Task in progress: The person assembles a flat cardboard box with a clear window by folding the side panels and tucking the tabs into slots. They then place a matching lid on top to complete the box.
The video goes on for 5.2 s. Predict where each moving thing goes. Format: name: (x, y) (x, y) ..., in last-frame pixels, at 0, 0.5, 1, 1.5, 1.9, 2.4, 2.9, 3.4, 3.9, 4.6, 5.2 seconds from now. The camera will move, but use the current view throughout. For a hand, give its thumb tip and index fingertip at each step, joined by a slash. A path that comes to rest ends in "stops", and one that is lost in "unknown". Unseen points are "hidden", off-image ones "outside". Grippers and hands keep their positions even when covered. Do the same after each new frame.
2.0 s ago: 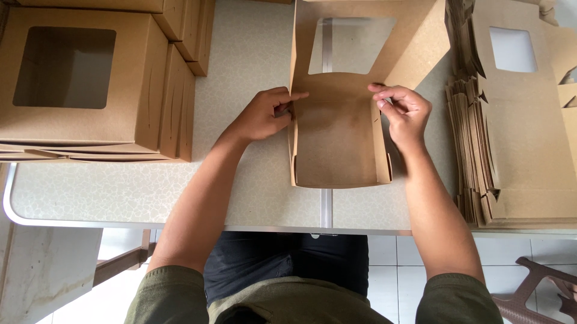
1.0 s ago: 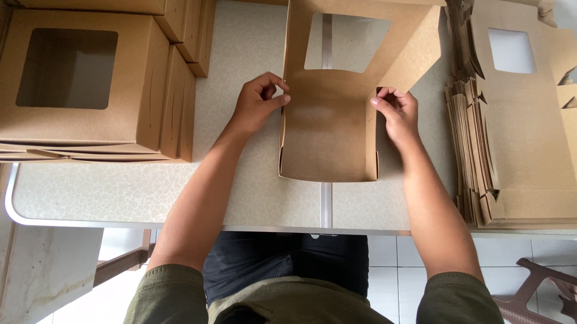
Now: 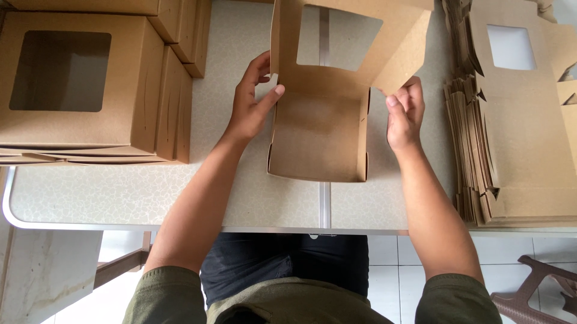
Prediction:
brown cardboard box with clear window: (325, 97) (330, 111) (334, 117) (343, 110) (347, 117) (360, 118) (364, 120) (367, 119) (374, 114) (364, 107) (363, 107)
left hand: (281, 86)/(275, 53) (301, 103)/(292, 77) (294, 103)/(290, 67) (286, 97)/(287, 65) (295, 106)/(300, 74) (301, 115)/(312, 86) (304, 109)/(315, 88) (303, 115)/(316, 89) (315, 135)/(321, 88) (320, 165)/(320, 91) (325, 171)/(322, 100)
right hand: (391, 98)/(393, 83) (376, 97)/(386, 100) (383, 116)/(404, 110) (397, 104)/(418, 85) (406, 98)/(413, 79) (395, 94)/(412, 78) (395, 95)/(403, 80) (411, 101)/(408, 80) (410, 96)/(409, 73) (387, 90)/(391, 63) (389, 89)/(399, 61)

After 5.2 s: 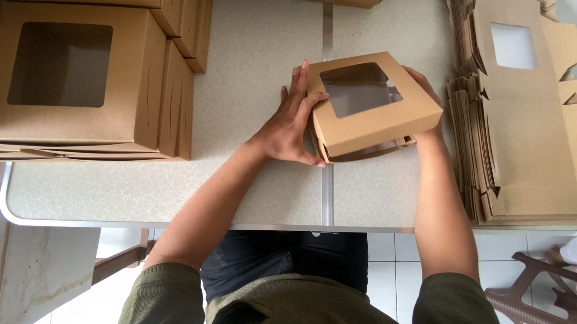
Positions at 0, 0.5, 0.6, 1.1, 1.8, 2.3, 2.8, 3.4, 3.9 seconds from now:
brown cardboard box with clear window: (368, 104) (332, 76) (319, 69) (319, 68) (313, 80) (319, 79) (327, 77) stops
left hand: (329, 169)/(327, 97) (284, 106)/(289, 64) (268, 89)/(262, 43) (266, 80)/(277, 54) (260, 70)/(263, 47) (271, 82)/(282, 55) (276, 81)/(285, 53) (281, 83)/(287, 55) (285, 85)/(287, 55)
right hand: (394, 87)/(404, 59) (380, 106)/(386, 71) (372, 106)/(377, 76) (364, 103)/(388, 58) (362, 100)/(364, 78) (373, 97)/(367, 76) (344, 119)/(378, 68) (344, 126)/(368, 73) (345, 127)/(364, 75)

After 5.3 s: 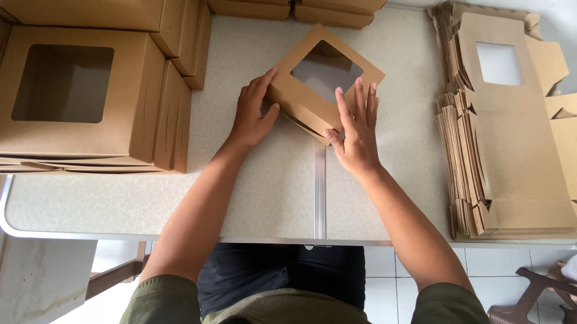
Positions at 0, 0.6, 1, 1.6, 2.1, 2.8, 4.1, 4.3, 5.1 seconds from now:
brown cardboard box with clear window: (323, 83) (324, 80) (328, 80) (321, 78) (317, 77) (321, 74) (323, 66) (322, 66) (326, 64)
left hand: (275, 106)/(274, 69) (279, 112)/(280, 74) (287, 112)/(283, 75) (280, 112)/(271, 70) (276, 108)/(266, 67) (291, 114)/(283, 78) (282, 104)/(286, 93) (290, 103)/(296, 99) (269, 89)/(267, 69)
right hand: (321, 130)/(338, 90) (325, 120)/(337, 102) (329, 121)/(339, 104) (336, 132)/(336, 108) (330, 131)/(327, 113) (336, 124)/(338, 112) (358, 103)/(357, 96) (342, 105)/(340, 95) (346, 100)/(344, 88)

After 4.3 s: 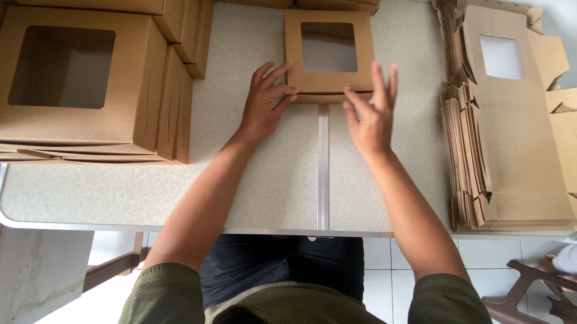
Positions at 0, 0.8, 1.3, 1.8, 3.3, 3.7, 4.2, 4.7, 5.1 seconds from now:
brown cardboard box with clear window: (328, 56) (332, 54) (304, 80) (316, 86) (326, 108) (298, 69) (311, 77) (308, 72) (304, 68)
left hand: (295, 94)/(301, 90) (274, 78)/(273, 58) (252, 64)/(241, 43) (272, 81)/(271, 56) (254, 126)/(267, 87) (247, 65)/(244, 48) (270, 81)/(258, 47) (267, 77)/(248, 44) (265, 75)/(245, 43)
right hand: (347, 97)/(345, 87) (351, 91)/(349, 79) (344, 99)/(357, 76) (353, 109)/(368, 75) (366, 131)/(387, 118) (353, 137)/(367, 92) (358, 126)/(364, 91) (357, 119)/(364, 81) (354, 118)/(362, 79)

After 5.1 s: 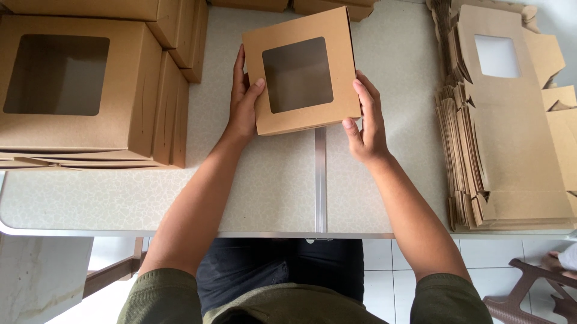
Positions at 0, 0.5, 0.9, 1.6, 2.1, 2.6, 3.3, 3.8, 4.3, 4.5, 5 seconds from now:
brown cardboard box with clear window: (299, 72) (298, 71) (320, 74) (312, 73) (328, 92) (342, 87) (326, 96) (239, 88) (28, 80) outside outside
left hand: (261, 79)/(241, 48) (261, 79)/(238, 45) (272, 96)/(250, 55) (292, 101)/(293, 79) (289, 94)/(254, 48) (289, 119)/(281, 73) (274, 94)/(278, 95) (220, 78)/(237, 69) (270, 90)/(267, 116) (271, 91)/(262, 118) (269, 91)/(260, 117)
right hand: (349, 121)/(356, 82) (346, 118)/(360, 79) (346, 111)/(359, 80) (334, 117)/(357, 91) (355, 117)/(370, 104) (365, 113)/(388, 81) (365, 112)/(386, 69) (304, 98)/(310, 60) (111, 77)/(154, 37) (88, 69)/(131, 29) (89, 171)/(68, 117)

